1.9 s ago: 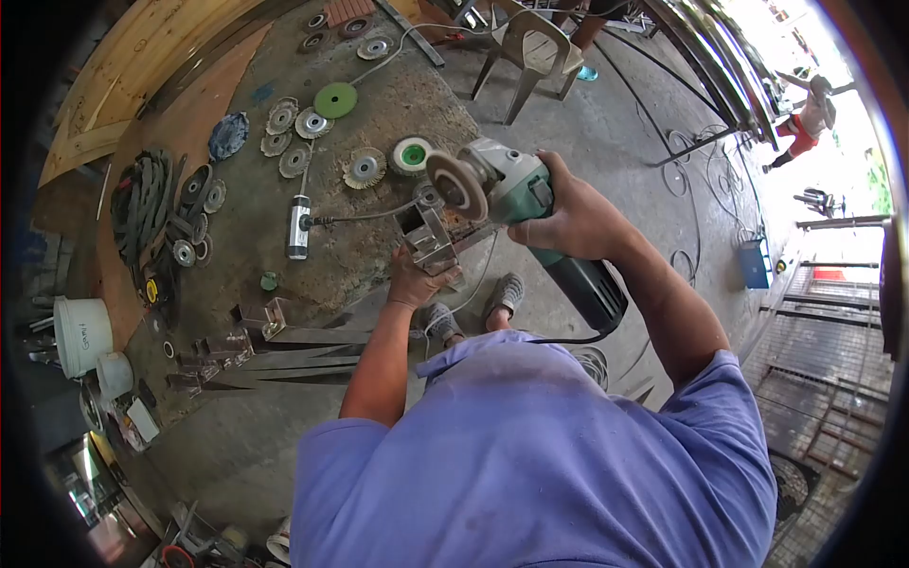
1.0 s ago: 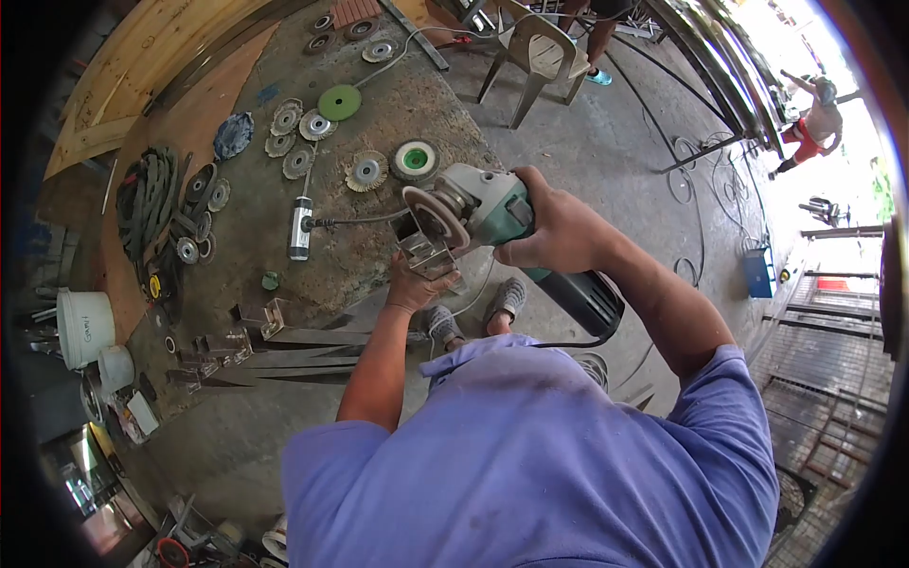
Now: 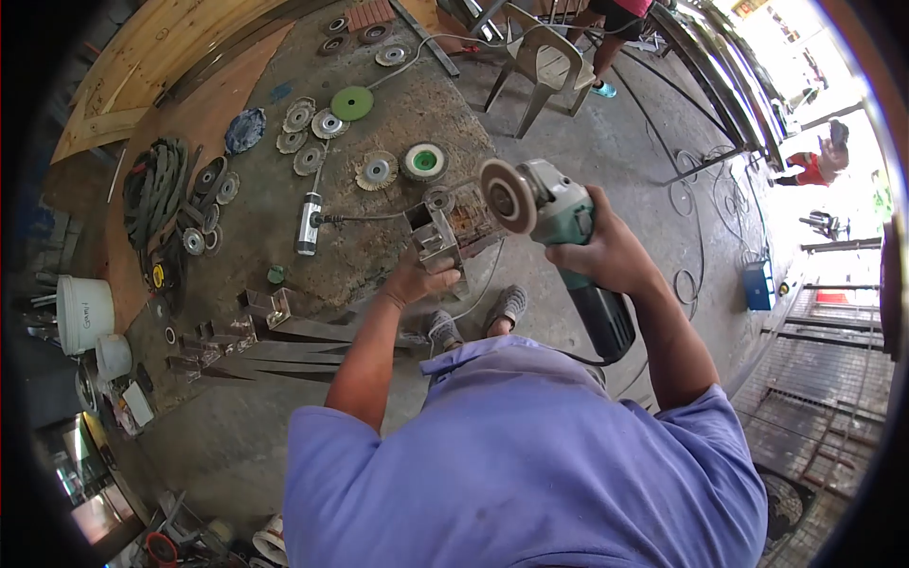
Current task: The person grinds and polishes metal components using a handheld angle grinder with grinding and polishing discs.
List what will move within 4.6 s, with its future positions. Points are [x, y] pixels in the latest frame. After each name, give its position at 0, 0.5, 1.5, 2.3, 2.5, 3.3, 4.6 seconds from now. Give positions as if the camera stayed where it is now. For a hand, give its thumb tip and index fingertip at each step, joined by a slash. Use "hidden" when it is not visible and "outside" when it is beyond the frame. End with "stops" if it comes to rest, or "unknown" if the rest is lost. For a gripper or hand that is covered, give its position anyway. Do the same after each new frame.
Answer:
left hand: [457, 277]/[454, 241] [484, 276]/[458, 252] [485, 281]/[475, 266] [476, 283]/[482, 267] [472, 284]/[479, 271] [462, 279]/[476, 267] [486, 275]/[483, 265]
right hand: [554, 253]/[575, 193] [557, 286]/[578, 229] [569, 286]/[581, 234] [572, 269]/[578, 218] [567, 262]/[579, 211] [577, 252]/[575, 191] [571, 279]/[586, 226]

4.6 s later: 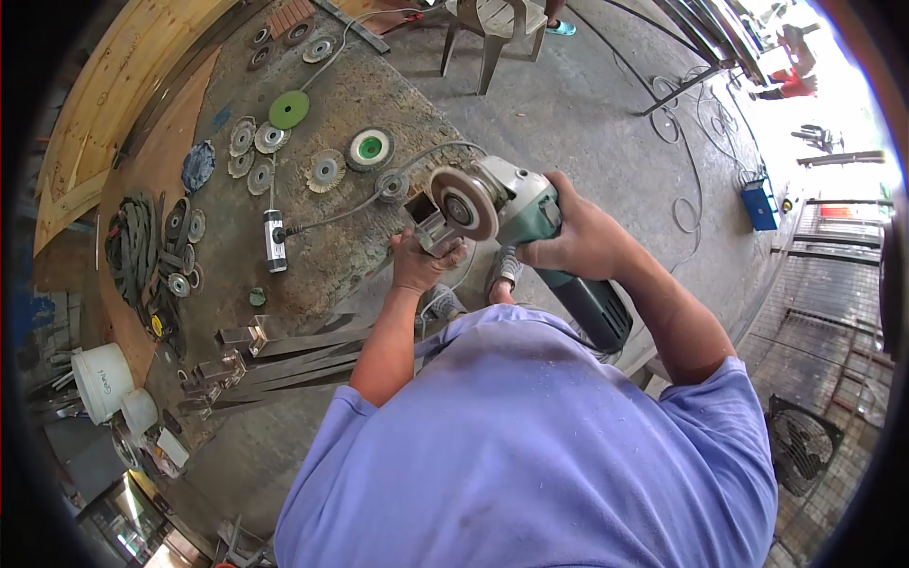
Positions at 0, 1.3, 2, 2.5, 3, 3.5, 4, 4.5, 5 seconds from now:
left hand: [458, 250]/[454, 239] [478, 247]/[452, 203] [444, 243]/[455, 233] [461, 253]/[455, 241] [447, 253]/[451, 239] [449, 255]/[454, 236] [467, 244]/[461, 232] [455, 237]/[456, 228] [466, 254]/[463, 223]
right hand: [525, 252]/[539, 184] [584, 275]/[615, 212] [532, 258]/[550, 199] [523, 241]/[536, 181] [530, 240]/[538, 179] [544, 230]/[554, 162] [523, 230]/[539, 171] [523, 237]/[543, 168] [571, 270]/[600, 209]

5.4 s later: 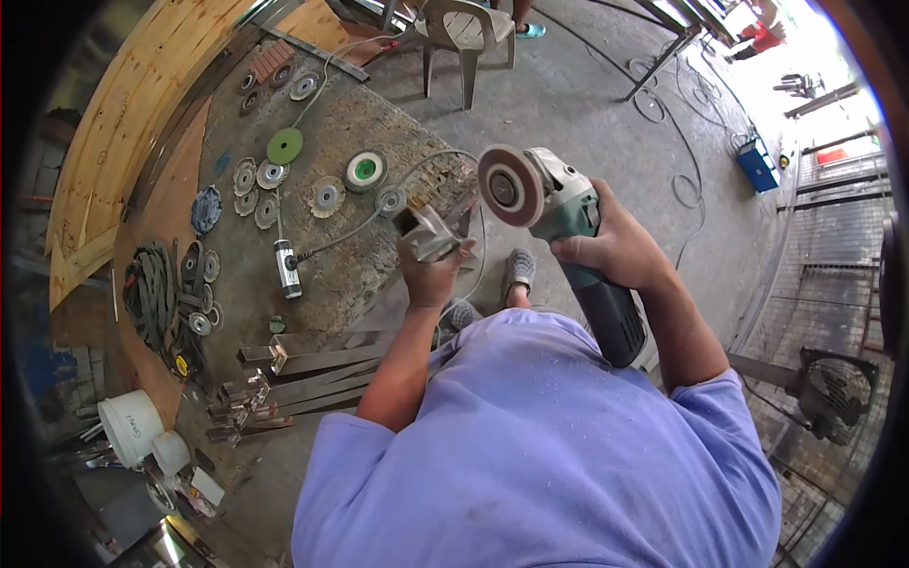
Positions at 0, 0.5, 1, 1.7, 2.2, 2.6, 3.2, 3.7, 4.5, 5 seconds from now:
left hand: [474, 245]/[444, 229] [460, 261]/[450, 236] [459, 262]/[450, 237] [462, 249]/[454, 235] [473, 237]/[459, 225] [494, 242]/[478, 237] [420, 432]/[387, 446] [326, 533]/[321, 538] [256, 448]/[252, 459] [272, 467]/[270, 469]
right hand: [559, 248]/[577, 186] [516, 249]/[529, 195] [511, 240]/[515, 184] [600, 221]/[591, 173] [685, 174]/[644, 160] [690, 143]/[648, 135] [622, 171]/[584, 179] [548, 336]/[517, 327] [584, 387]/[560, 371] [552, 377]/[528, 360]

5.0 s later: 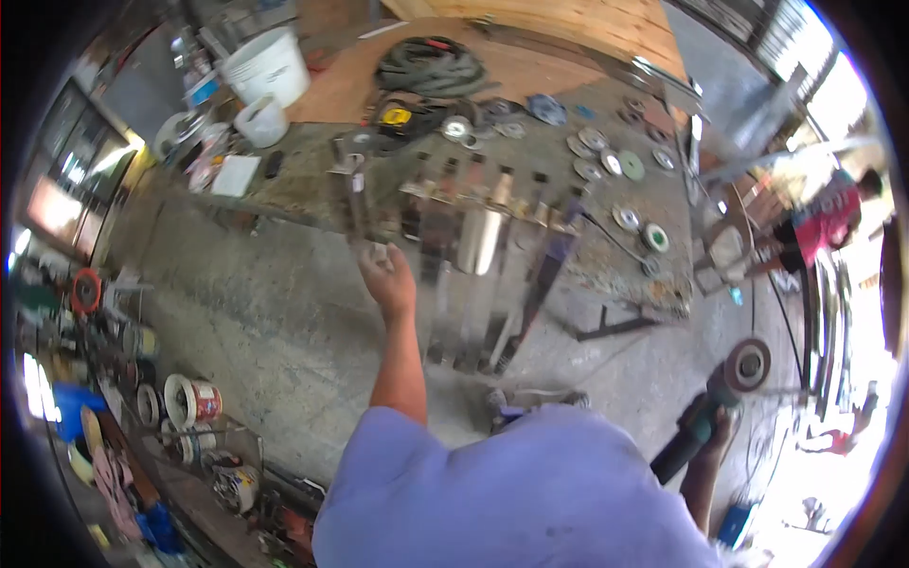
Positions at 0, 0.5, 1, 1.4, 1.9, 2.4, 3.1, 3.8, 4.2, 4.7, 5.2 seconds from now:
left hand: [392, 244]/[374, 243] [571, 257]/[537, 248] [647, 306]/[640, 299] [629, 310]/[623, 305] [613, 320]/[608, 302] [603, 324]/[608, 290] [607, 312]/[601, 304] [604, 320]/[603, 303] [610, 323]/[605, 298] [609, 323]/[611, 287] [613, 320]/[613, 283]
right hand: [725, 408]/[698, 402] [739, 386]/[714, 371] [762, 349]/[759, 327] [729, 333]/[726, 313] [707, 300]/[710, 287] [701, 301]/[706, 292] [703, 304]/[701, 305] [711, 296]/[716, 275] [707, 296]/[711, 275] [708, 306]/[712, 285] [704, 311]/[708, 294]

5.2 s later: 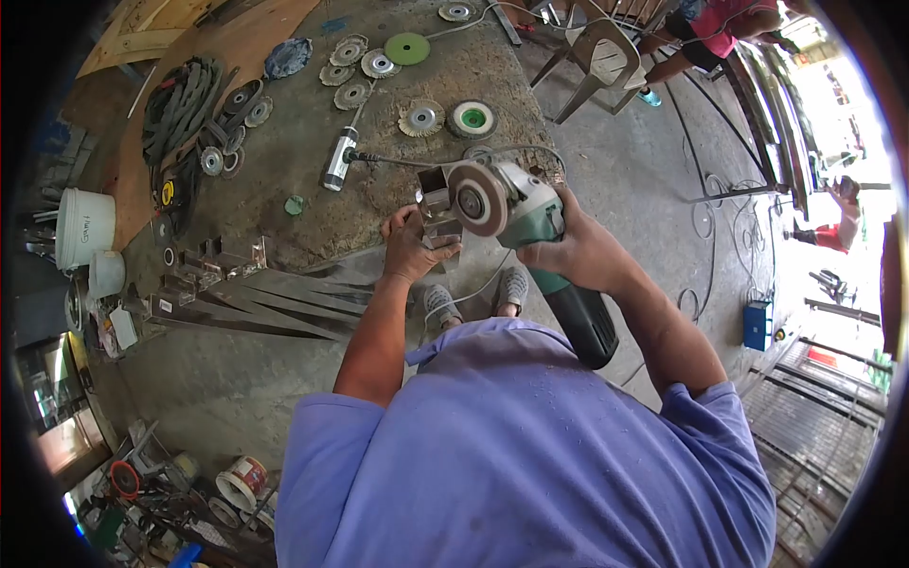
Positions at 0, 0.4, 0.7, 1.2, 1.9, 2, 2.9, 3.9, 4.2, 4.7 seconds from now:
left hand: [456, 252]/[434, 211] [454, 253]/[433, 212] [452, 258]/[437, 220] [452, 258]/[436, 221] [453, 256]/[435, 212] [454, 256]/[435, 213] [452, 249]/[447, 237] [470, 240]/[460, 224] [468, 244]/[455, 234] [468, 247]/[461, 229]
right hand: [521, 251]/[544, 194] [520, 248]/[543, 191] [533, 216]/[553, 158] [525, 229]/[540, 171] [526, 241]/[543, 175] [524, 236]/[543, 171] [536, 259]/[542, 221] [562, 287]/[594, 237] [556, 268]/[576, 230] [545, 242]/[568, 208]

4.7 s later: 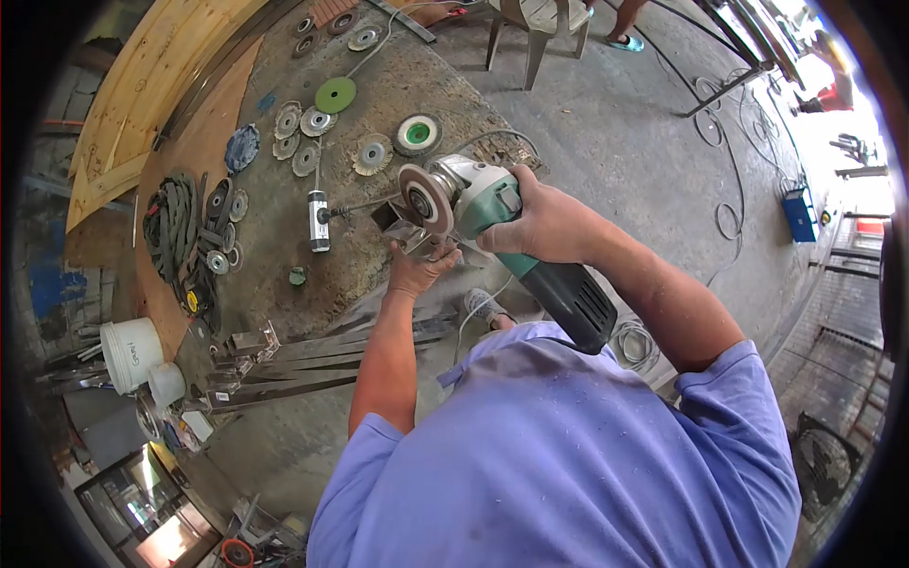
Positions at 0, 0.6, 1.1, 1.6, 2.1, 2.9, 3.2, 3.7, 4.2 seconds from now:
right hand: [488, 244]/[516, 191] [496, 247]/[514, 186] [490, 222]/[501, 153] [488, 232]/[506, 167] [497, 247]/[508, 176] [549, 262]/[576, 196] [503, 246]/[520, 190] [471, 229]/[486, 165] [479, 244]/[496, 176]

